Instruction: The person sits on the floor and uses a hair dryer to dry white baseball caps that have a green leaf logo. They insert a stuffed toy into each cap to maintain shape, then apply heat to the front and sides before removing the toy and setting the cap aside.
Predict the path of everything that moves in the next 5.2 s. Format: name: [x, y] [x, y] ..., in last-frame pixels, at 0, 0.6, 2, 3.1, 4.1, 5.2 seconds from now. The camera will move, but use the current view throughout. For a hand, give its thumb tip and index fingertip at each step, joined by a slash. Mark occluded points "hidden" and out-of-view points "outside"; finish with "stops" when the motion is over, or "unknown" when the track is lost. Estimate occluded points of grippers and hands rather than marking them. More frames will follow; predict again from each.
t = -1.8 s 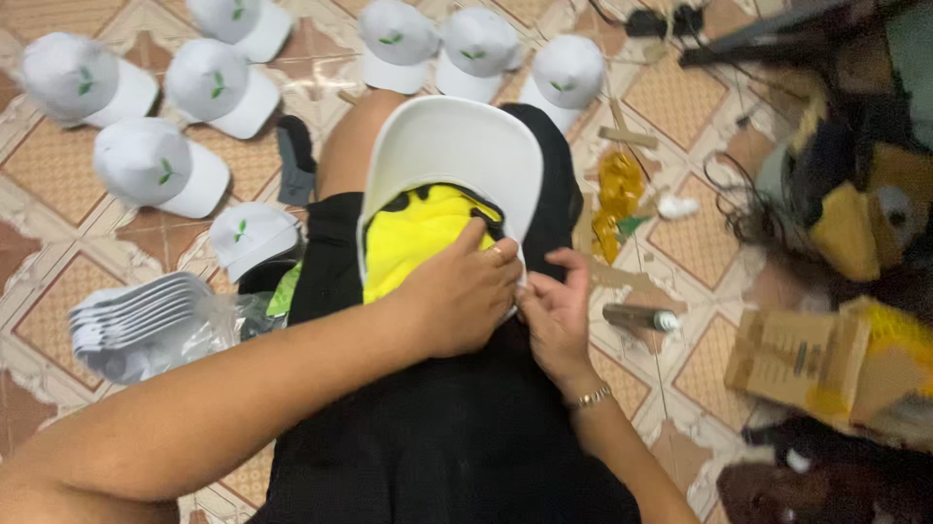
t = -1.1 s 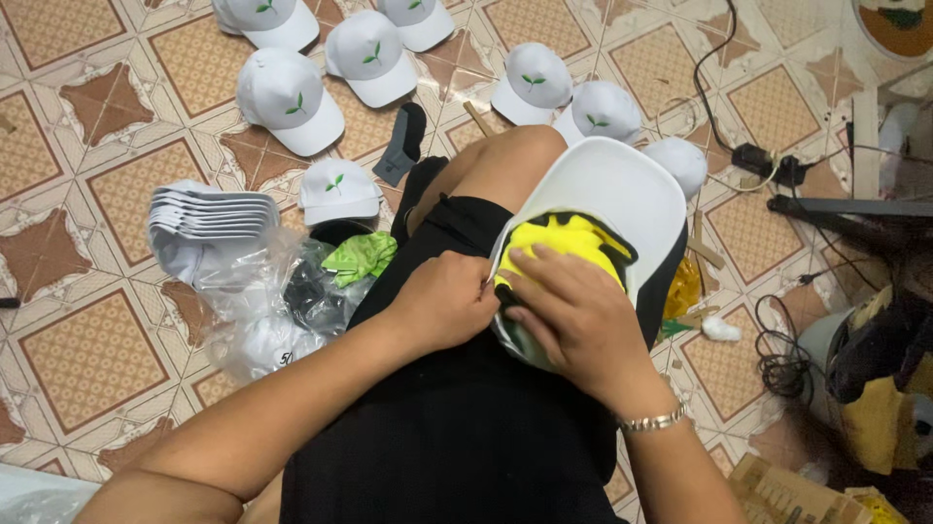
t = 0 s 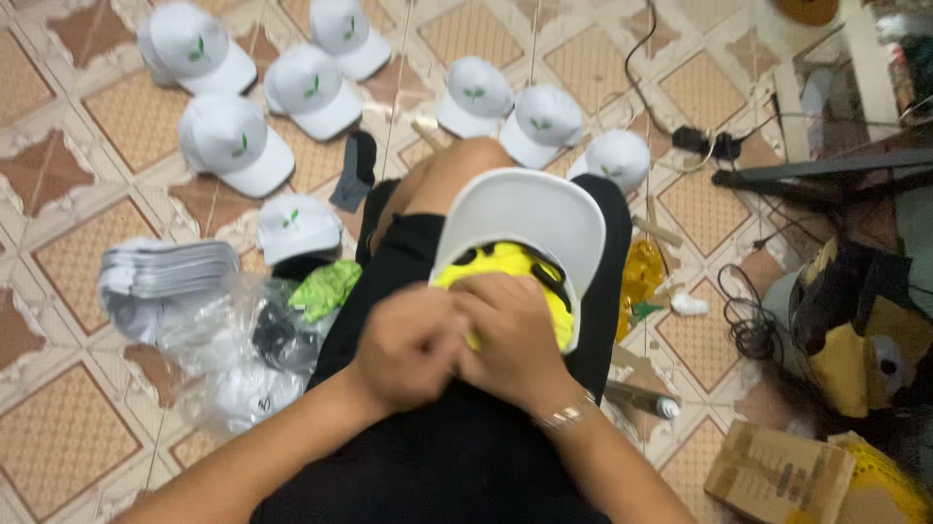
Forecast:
white baseball cap with green leaf logo: [518, 255] [539, 271] [530, 244] outside outside outside
yellow and green stuffed toy: [507, 291] [528, 326] hidden hidden hidden hidden
white handheld hair dryer: hidden hidden hidden [513, 214] [700, 79] [701, 55]
left hand: [463, 329]/[454, 329] [544, 268]/[551, 247] [442, 269]/[503, 231] [461, 27]/[483, 2] [507, 16]/outside [542, 58]/[561, 30]
right hand: [452, 333]/[453, 305] [559, 273]/[571, 253] [598, 303]/[598, 275] [505, 240]/[517, 233] [649, 117]/[659, 108] [643, 97]/[651, 97]

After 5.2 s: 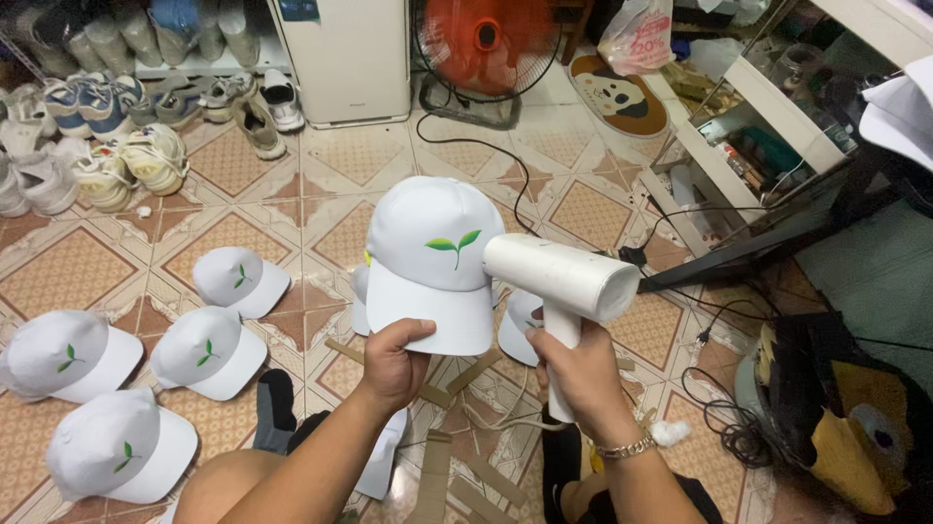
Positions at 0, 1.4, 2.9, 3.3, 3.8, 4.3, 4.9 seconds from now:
white baseball cap with green leaf logo: [432, 262] [422, 253] [429, 276] [415, 292] [461, 325] [466, 302] [465, 290]
white handheld hair dryer: [561, 284] [545, 290] [551, 305] [556, 309] [607, 269] [608, 288] [600, 282]
left hand: [423, 326]/[433, 287] [435, 334]/[442, 309] [400, 330]/[419, 283] [366, 325]/[400, 282] [326, 292]/[432, 281] [446, 317]/[450, 304] [422, 311]/[439, 284]
right hand: [526, 336]/[535, 324] [514, 348]/[522, 337] [532, 356]/[543, 340] [550, 362]/[556, 334] [568, 305]/[558, 301] [548, 311]/[555, 312] [557, 307]/[545, 307]

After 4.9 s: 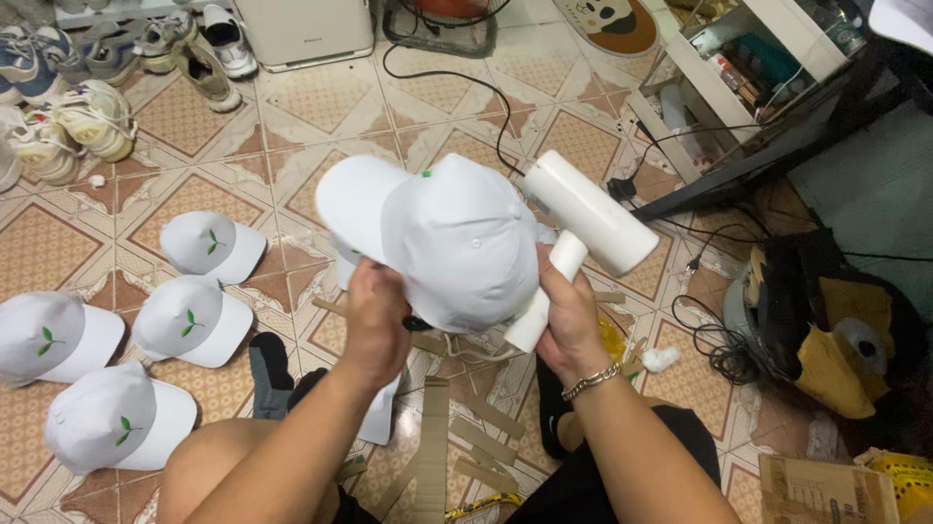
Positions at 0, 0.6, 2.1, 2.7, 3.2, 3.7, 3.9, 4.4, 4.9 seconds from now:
white baseball cap with green leaf logo: [440, 237] [409, 227] [375, 220] [368, 218] [366, 220] [348, 198] [357, 208] [367, 215] [375, 223]
yellow and green stuffed toy: hidden hidden [329, 254] [329, 258] [329, 256] [307, 246] [329, 262] [334, 259] [331, 253]
white handheld hair dryer: [586, 218] [574, 214] [529, 257] [501, 272] [509, 262] [511, 248] [500, 261] [520, 239] [516, 251]
left hand: [393, 264]/[411, 233] [414, 255]/[394, 225] [352, 236]/[357, 219] [351, 240]/[356, 226] [346, 236]/[352, 227] [339, 237]/[341, 220] [347, 240]/[350, 223] [352, 238]/[359, 231] [353, 236]/[361, 221]
right hand: [541, 249]/[529, 249] [529, 252]/[532, 251] [519, 313]/[522, 282] [500, 321]/[501, 287] [498, 317]/[502, 287] [492, 314]/[501, 302] [485, 324]/[493, 314] [491, 309]/[500, 300] [503, 313]/[513, 295]

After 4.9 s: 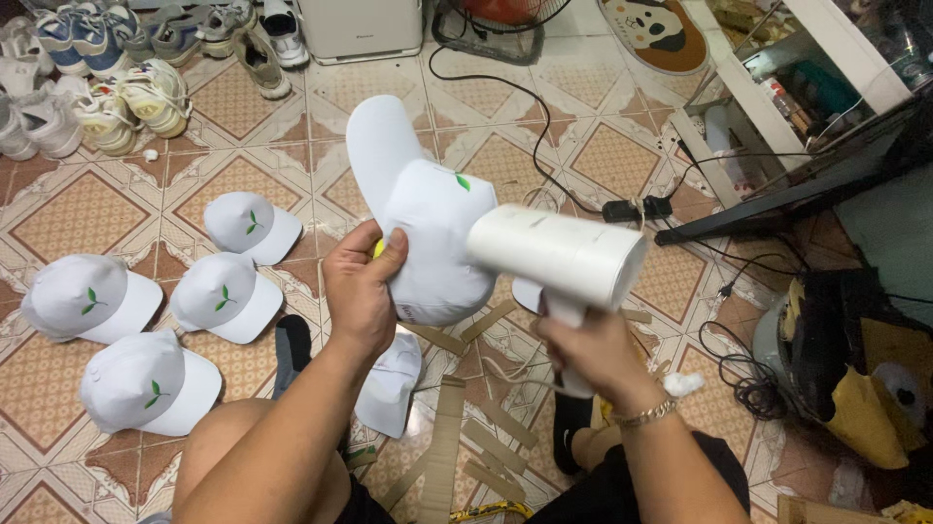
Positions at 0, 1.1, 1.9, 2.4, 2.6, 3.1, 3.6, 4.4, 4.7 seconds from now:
white baseball cap with green leaf logo: [426, 223] [428, 224] [419, 223] [490, 264] [488, 271] [517, 253] [513, 271] [429, 205] [441, 211]
yellow and green stuffed toy: [380, 247] [385, 253] [382, 254] hidden hidden hidden hidden hidden [403, 233]
white handheld hair dryer: [558, 262] [547, 280] [532, 284] [635, 223] [614, 232] [662, 238] [633, 236] [576, 254] [568, 266]
left hand: [404, 233]/[412, 219] [410, 240]/[415, 225] [402, 237]/[410, 224] [422, 242]/[447, 231] [413, 238]/[436, 238] [448, 262]/[450, 245] [461, 290]/[474, 283] [429, 245]/[418, 253] [445, 256]/[433, 261]
right hand: [540, 323]/[550, 305] [544, 337]/[552, 307] [527, 339]/[536, 308] [578, 259]/[578, 258] [576, 278]/[548, 250] [596, 267]/[598, 266] [581, 277]/[555, 258] [541, 314]/[558, 294] [546, 326]/[558, 312]

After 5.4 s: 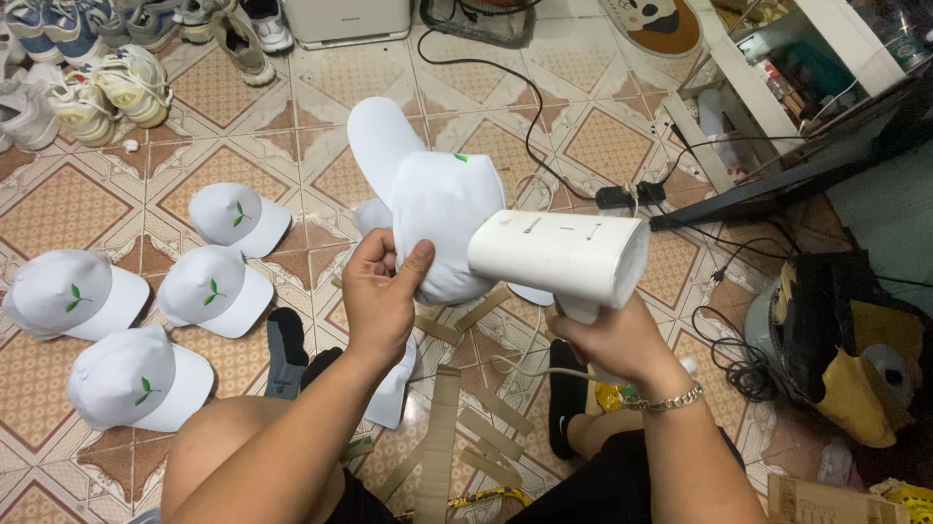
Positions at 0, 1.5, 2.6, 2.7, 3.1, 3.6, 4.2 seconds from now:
white baseball cap with green leaf logo: [433, 208] [433, 201] [435, 200] [434, 201] [444, 206] [440, 203] [516, 253]
white handheld hair dryer: [560, 261] [566, 255] [572, 249] [571, 248] [593, 235] [588, 242] [679, 206]
left hand: [428, 243]/[421, 248] [420, 232]/[412, 241] [436, 253]/[433, 252] [436, 253]/[433, 251] [435, 249]/[426, 255] [430, 243]/[421, 253] [451, 258]/[454, 263]
right hand: [554, 319]/[563, 294] [551, 319]/[562, 295] [550, 311]/[558, 294] [551, 311]/[559, 294] [563, 296]/[575, 278] [564, 306]/[574, 273] [626, 234]/[608, 234]

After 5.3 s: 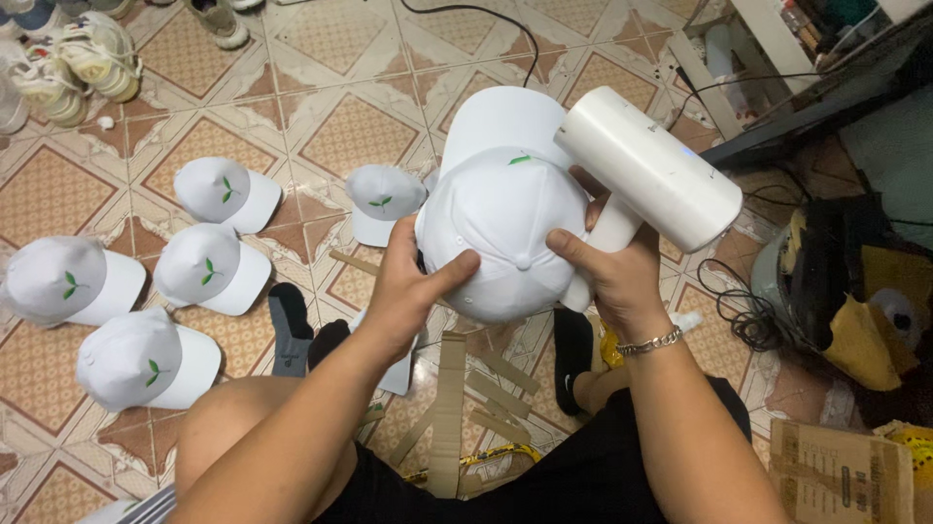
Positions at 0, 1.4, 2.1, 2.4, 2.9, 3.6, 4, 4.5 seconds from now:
white baseball cap with green leaf logo: [503, 211] [449, 239] [501, 186] [513, 220] [441, 181] [422, 186] [437, 191] [433, 188]
white handheld hair dryer: [644, 175] [641, 205] [702, 191] [715, 174] [635, 183] [557, 211] [596, 186] [589, 194]
left hand: [476, 257]/[445, 210] [378, 209]/[409, 199] [407, 272]/[446, 226] [440, 303]/[468, 236] [441, 253]/[441, 198] [450, 265]/[440, 218] [464, 279]/[457, 234] [461, 278]/[455, 233]
right hand: [550, 243]/[582, 200] [547, 276]/[570, 202] [634, 206]/[599, 181] [640, 199]/[613, 183] [585, 222]/[593, 222] [526, 265]/[543, 257] [549, 245]/[564, 238] [542, 253]/[557, 247]

